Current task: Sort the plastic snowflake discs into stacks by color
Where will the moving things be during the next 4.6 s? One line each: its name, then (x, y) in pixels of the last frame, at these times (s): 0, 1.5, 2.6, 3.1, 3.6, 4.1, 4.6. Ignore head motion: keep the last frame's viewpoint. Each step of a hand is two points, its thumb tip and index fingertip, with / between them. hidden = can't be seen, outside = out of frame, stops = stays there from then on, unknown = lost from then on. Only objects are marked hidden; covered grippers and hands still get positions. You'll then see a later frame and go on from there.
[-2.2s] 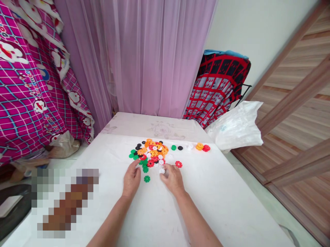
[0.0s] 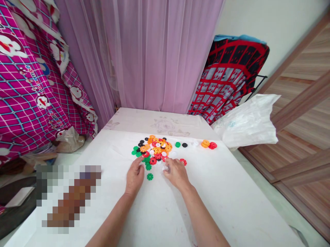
white snowflake disc: hidden (172, 155) (173, 156) (166, 167) stops
red snowflake disc: (165, 159) (165, 159) (165, 159) (165, 159) (165, 159) (167, 158) (186, 158)
right hand: (167, 170)/(165, 163) (169, 170)/(166, 165) (175, 159)/(174, 155) (169, 171)/(166, 164) (172, 161)/(171, 158) (167, 160)/(168, 154) (186, 161)/(188, 154)

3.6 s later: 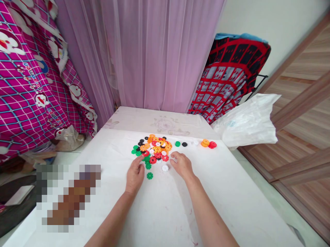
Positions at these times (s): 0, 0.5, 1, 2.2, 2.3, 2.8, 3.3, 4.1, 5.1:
red snowflake disc: (165, 158) (167, 158) (186, 158) (183, 161) stops
white snowflake disc: (164, 153) (164, 153) (164, 153) (164, 153) (164, 153) (168, 154) (166, 166) hidden (165, 168)
left hand: (141, 165)/(144, 157) (142, 165)/(144, 157) (142, 165)/(144, 157) (142, 165)/(144, 157) (142, 165)/(144, 158) (142, 165)/(144, 157) (142, 165)/(145, 157) (142, 165)/(144, 157) (158, 164)/(161, 156)
right hand: (172, 160)/(170, 157) (167, 159)/(168, 154) (186, 160)/(188, 153) (183, 163)/(183, 157) (182, 162)/(182, 156) (169, 156)/(168, 153) (169, 168)/(167, 163) (153, 160)/(149, 159) (170, 156)/(166, 151)

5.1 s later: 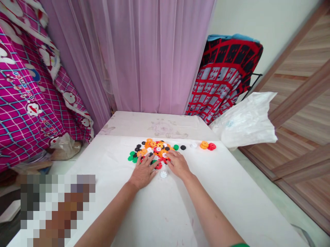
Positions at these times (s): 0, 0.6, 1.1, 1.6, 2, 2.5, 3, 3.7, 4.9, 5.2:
orange snowflake disc: hidden hidden hidden hidden hidden (166, 155) (182, 155) (190, 174) (185, 177) (185, 177)
orange snowflake disc: hidden hidden hidden hidden hidden hidden hidden (172, 159) (177, 156) (189, 174)
left hand: (156, 169)/(159, 161) (151, 152)/(151, 145) (140, 158)/(143, 155) (136, 167)/(140, 162) (136, 158)/(135, 152) (134, 156)/(135, 151) (133, 155)/(134, 151) (133, 155)/(134, 151) (131, 158)/(131, 152) (132, 158)/(132, 153)
right hand: (168, 161)/(164, 155) (163, 147)/(161, 143) (162, 152)/(154, 150) (175, 160)/(171, 158) (164, 158)/(163, 156) (165, 159)/(165, 153) (183, 160)/(182, 155) (191, 177)/(190, 173) (175, 160)/(178, 155) (189, 178)/(190, 168)

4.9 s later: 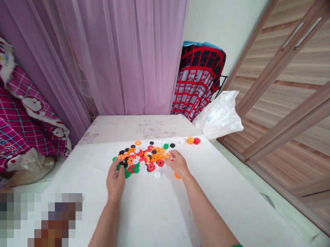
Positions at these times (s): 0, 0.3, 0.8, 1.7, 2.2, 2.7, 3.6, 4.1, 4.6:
orange snowflake disc: (168, 156) (181, 171) (178, 173) (172, 178) (172, 178) (172, 178) hidden hidden hidden
white snowflake disc: (165, 167) (165, 167) (165, 167) (166, 167) (158, 173) stops
orange snowflake disc: hidden hidden hidden hidden (163, 158) (164, 157) (173, 172) (171, 175) (172, 178)
right hand: (166, 160)/(169, 155) (181, 175)/(181, 165) (178, 178)/(177, 168) (167, 169)/(165, 166) (160, 176)/(159, 172) (165, 161)/(164, 158) (174, 176)/(173, 169) (173, 176)/(171, 170) (162, 168)/(160, 162)

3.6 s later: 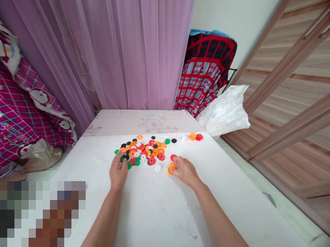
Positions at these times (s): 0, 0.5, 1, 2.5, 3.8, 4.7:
red snowflake disc: (161, 157) (161, 157) (161, 158) (175, 156) stops
orange snowflake disc: hidden hidden hidden (161, 151) (172, 169) (172, 170)
right hand: (174, 170)/(173, 163) (173, 170)/(171, 164) (162, 162)/(161, 156) (173, 157)/(170, 152) (174, 175)/(169, 163) (165, 148)/(161, 144)

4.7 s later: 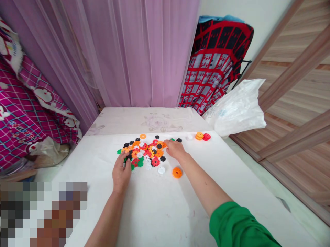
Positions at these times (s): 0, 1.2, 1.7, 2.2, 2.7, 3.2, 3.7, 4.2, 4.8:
orange snowflake disc: (166, 145) (177, 152) (177, 171) (177, 170) (176, 173) (176, 173) hidden hidden hidden
orange snowflake disc: hidden (160, 152) (160, 152) (160, 152) (160, 152) (176, 161) (178, 172) (176, 175) (176, 175)
right hand: (169, 147)/(165, 144) (177, 156)/(176, 149) (179, 176)/(174, 166) (177, 172)/(173, 163) (158, 156)/(158, 152) (178, 166)/(175, 158) (181, 176)/(176, 167) (161, 157)/(158, 154) (154, 152)/(148, 146)

